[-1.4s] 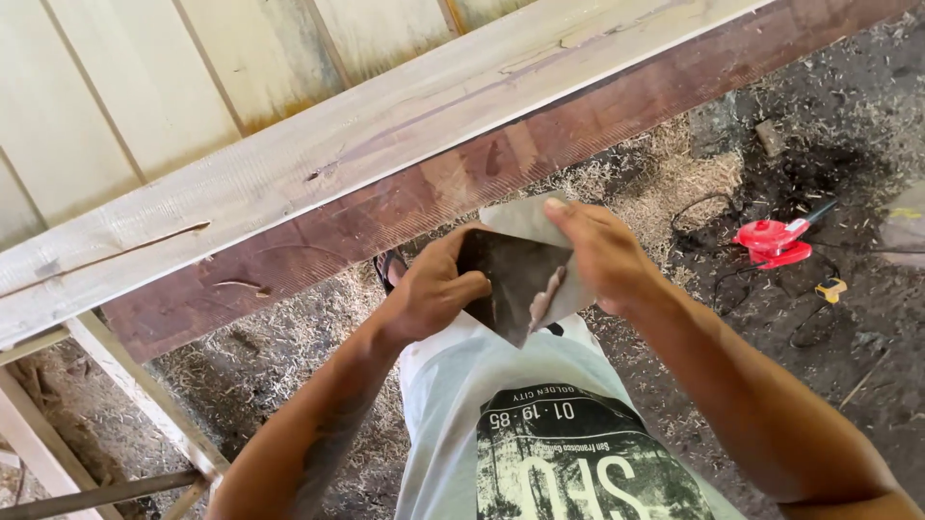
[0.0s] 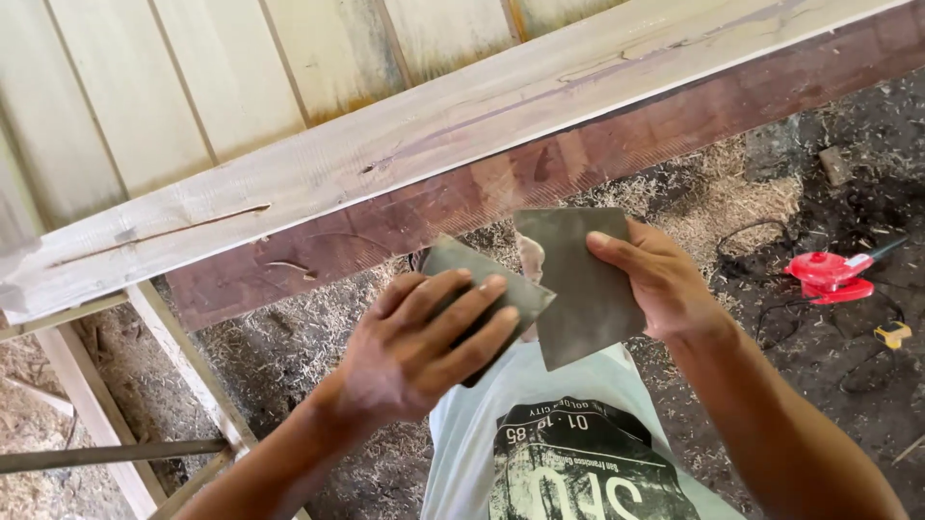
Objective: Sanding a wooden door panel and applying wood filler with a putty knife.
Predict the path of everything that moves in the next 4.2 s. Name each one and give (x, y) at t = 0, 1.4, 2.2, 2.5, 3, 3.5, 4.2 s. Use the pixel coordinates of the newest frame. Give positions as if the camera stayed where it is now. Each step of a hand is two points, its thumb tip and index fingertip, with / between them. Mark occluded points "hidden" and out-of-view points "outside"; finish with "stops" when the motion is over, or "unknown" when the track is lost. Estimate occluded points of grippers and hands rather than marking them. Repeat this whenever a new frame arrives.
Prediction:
small dark metal scraper: (488, 300) (367, 197) (474, 295) (427, 284) (360, 169) (372, 195) (519, 284)
large grey metal scraper: (581, 283) (605, 295) (559, 300) (600, 282) (609, 302) (604, 311) (546, 267)
left hand: (492, 341)/(510, 312) (383, 221)/(384, 183) (475, 331)/(502, 307) (410, 294)/(440, 283) (348, 182)/(364, 167) (388, 218)/(386, 180) (508, 322)/(534, 294)
right hand: (599, 236)/(571, 234) (623, 261)/(602, 256) (563, 262)/(543, 261) (616, 242)/(589, 238) (624, 268)/(603, 263) (617, 277)/(597, 273) (556, 248)/(532, 246)

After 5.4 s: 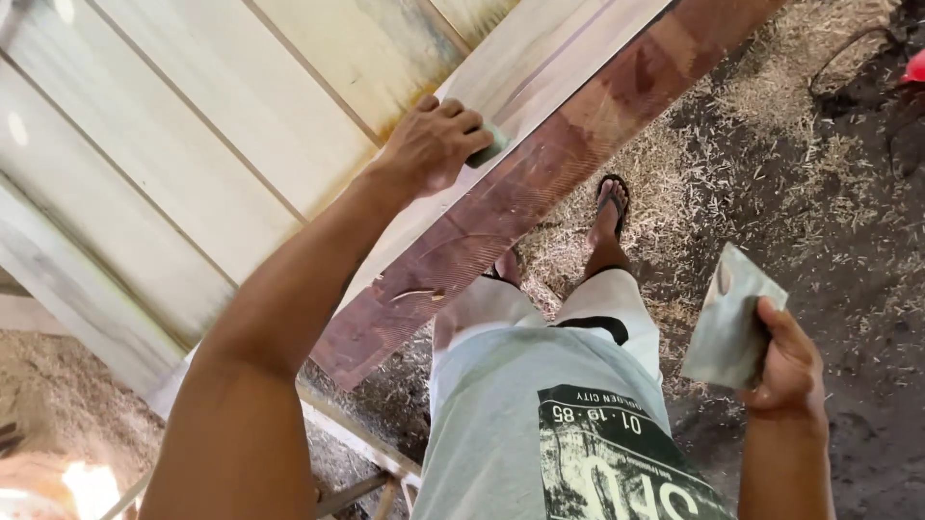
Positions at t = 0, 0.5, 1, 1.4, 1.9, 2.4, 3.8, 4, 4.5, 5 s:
small dark metal scraper: (484, 144) (419, 219) (499, 318) (434, 297) (439, 297) (511, 351) (494, 361) (441, 367) (365, 248) (373, 263)
large grey metal scraper: (733, 321) (624, 303) (538, 290) (572, 328) (568, 328) (614, 267) (594, 313) (581, 303) (685, 265) (691, 275)
left hand: (465, 150)/(486, 141) (395, 219)/(426, 216) (497, 357)/(521, 338) (418, 319)/(423, 307) (409, 302)/(429, 260) (491, 372)/(503, 316) (508, 401)/(528, 366) (456, 385)/(474, 363) (354, 263)/(367, 243) (391, 279)/(384, 245)
right hand: (774, 302)/(749, 288) (654, 278)/(634, 268) (557, 261)/(527, 250) (611, 279)/(577, 265) (563, 286)/(547, 282) (629, 248)/(608, 255) (584, 265)/(557, 261) (582, 256)/(549, 249) (696, 228)/(668, 221) (701, 240)/(676, 234)

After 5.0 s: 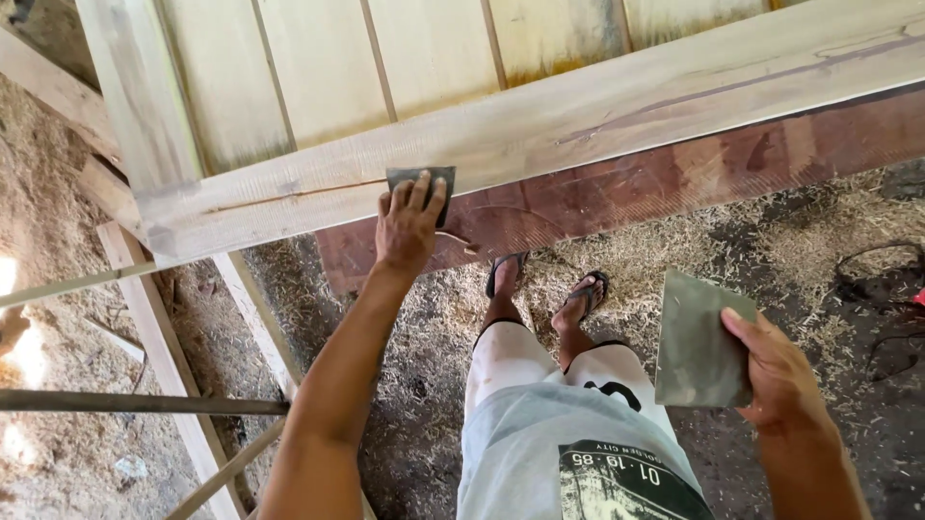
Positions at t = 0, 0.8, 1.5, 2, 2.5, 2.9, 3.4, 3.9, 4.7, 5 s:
small dark metal scraper: (422, 191) (606, 334) (572, 348) (600, 369) (741, 418) (738, 386) (634, 371) (595, 356) (436, 173) (419, 189)
large grey metal scraper: (704, 341) (670, 347) (649, 325) (658, 302) (690, 290) (725, 266) (724, 337) (675, 346) (690, 302) (657, 319)
left hand: (429, 214)/(442, 180) (599, 366)/(628, 341) (542, 345)/(570, 314) (567, 368)/(584, 338) (687, 441)/(734, 421) (716, 441)/(779, 464) (634, 411)/(663, 408) (593, 411)/(630, 368) (423, 188)/(431, 172) (433, 221)/(440, 175)
right hand: (733, 313)/(707, 301) (671, 306)/(645, 296) (664, 288)/(638, 283) (685, 279)/(665, 267) (727, 298)/(686, 295) (773, 293)/(736, 285) (751, 310)/(730, 288) (677, 322)/(654, 303) (710, 279)/(707, 265) (678, 303)/(675, 292)

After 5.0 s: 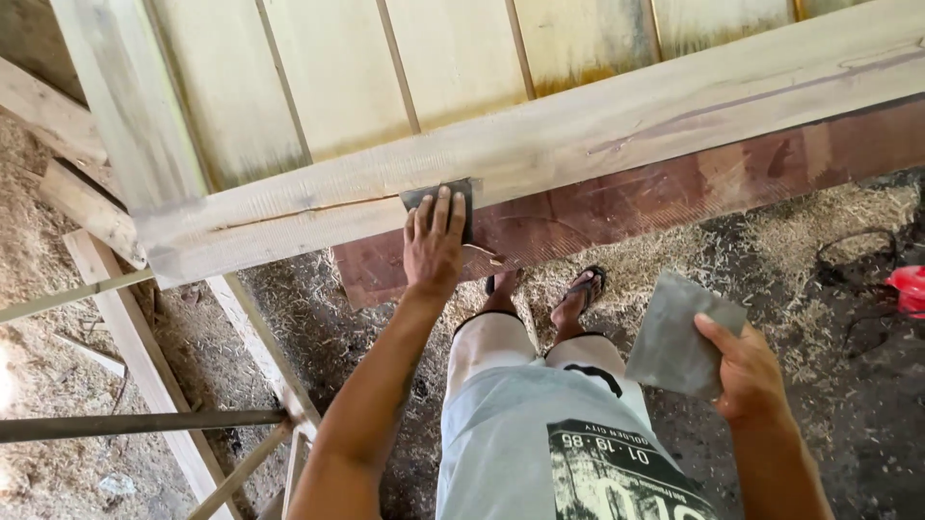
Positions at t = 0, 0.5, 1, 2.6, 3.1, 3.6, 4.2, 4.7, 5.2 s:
small dark metal scraper: (438, 208) (418, 256) (712, 239) outside outside outside outside outside hidden
large grey metal scraper: (684, 335) (672, 328) (718, 353) outside hidden hidden outside outside outside
left hand: (452, 240)/(460, 194) (432, 272)/(438, 252) (675, 237)/(710, 210) outside outside outside outside outside unknown
right hand: (707, 321)/(699, 308) (701, 313)/(694, 298) (763, 319)/(731, 291) outside unknown

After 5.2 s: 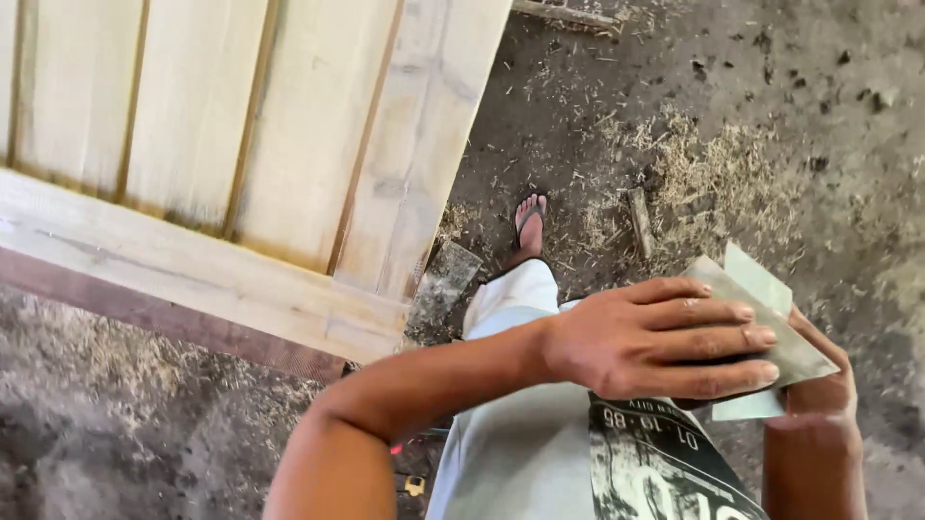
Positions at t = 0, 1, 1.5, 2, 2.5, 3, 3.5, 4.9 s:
small dark metal scraper: (752, 332) (836, 5) outside outside outside outside outside outside
large grey metal scraper: (754, 296) outside outside outside outside outside outside outside
left hand: (710, 377)/(766, 371) (851, 44)/outside outside outside outside outside outside outside
right hand: (794, 337)/(775, 303) outside outside outside outside outside outside outside

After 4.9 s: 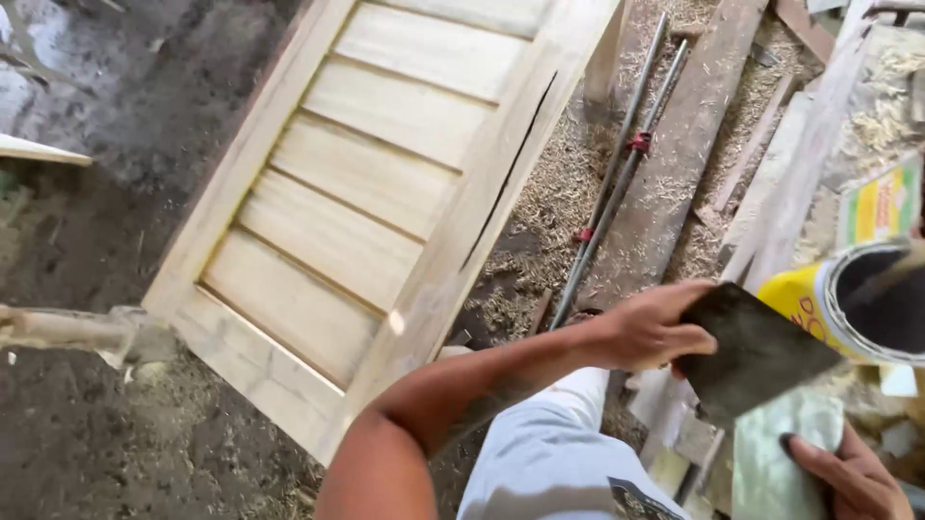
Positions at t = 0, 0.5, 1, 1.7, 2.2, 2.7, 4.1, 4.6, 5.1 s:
small dark metal scraper: (752, 351) (682, 263) (899, 155) outside outside outside hidden outside outside
large grey metal scraper: (783, 459) outside outside outside (718, 420) (707, 417) (710, 290) (696, 499) (673, 449)
left hand: (704, 335)/(720, 299) (662, 256)/(669, 257) (879, 135)/(871, 152) outside/(924, 182) outside/(910, 195) (915, 210)/(903, 212) (820, 162)/(826, 173) outside (887, 268)/(884, 276)
right hand: (807, 442)/(798, 404) outside outside outside (728, 452)/(733, 444) (711, 446)/(722, 441) (696, 322)/(681, 317) outside (666, 482)/(680, 474)

